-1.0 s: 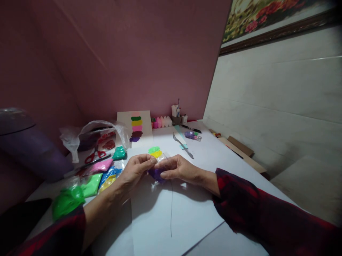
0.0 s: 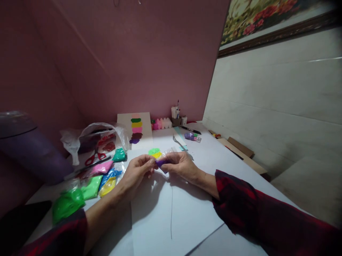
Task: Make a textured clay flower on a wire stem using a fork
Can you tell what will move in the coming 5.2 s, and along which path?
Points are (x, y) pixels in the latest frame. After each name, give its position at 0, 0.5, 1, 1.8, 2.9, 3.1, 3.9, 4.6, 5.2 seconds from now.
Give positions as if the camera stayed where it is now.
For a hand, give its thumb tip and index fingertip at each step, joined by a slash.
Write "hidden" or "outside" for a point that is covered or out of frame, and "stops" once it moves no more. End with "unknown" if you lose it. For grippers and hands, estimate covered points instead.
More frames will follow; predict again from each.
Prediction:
clear bag of purple clay: (162, 161) (162, 162) (163, 163) (162, 167) (159, 176) (160, 175) (160, 176) (164, 160) (164, 161)
left hand: (158, 158)/(156, 164) (157, 160)/(155, 165) (156, 161)/(155, 166) (159, 161)/(159, 164) (160, 170)/(154, 171) (161, 169)/(154, 170) (159, 168)/(154, 170) (158, 159)/(156, 165) (157, 158)/(155, 165)
right hand: (160, 168)/(157, 163) (160, 168)/(156, 160) (161, 171)/(157, 162) (160, 174)/(155, 168) (159, 185)/(154, 182) (159, 183)/(155, 180) (158, 188)/(156, 183) (160, 169)/(157, 162) (161, 168)/(158, 161)

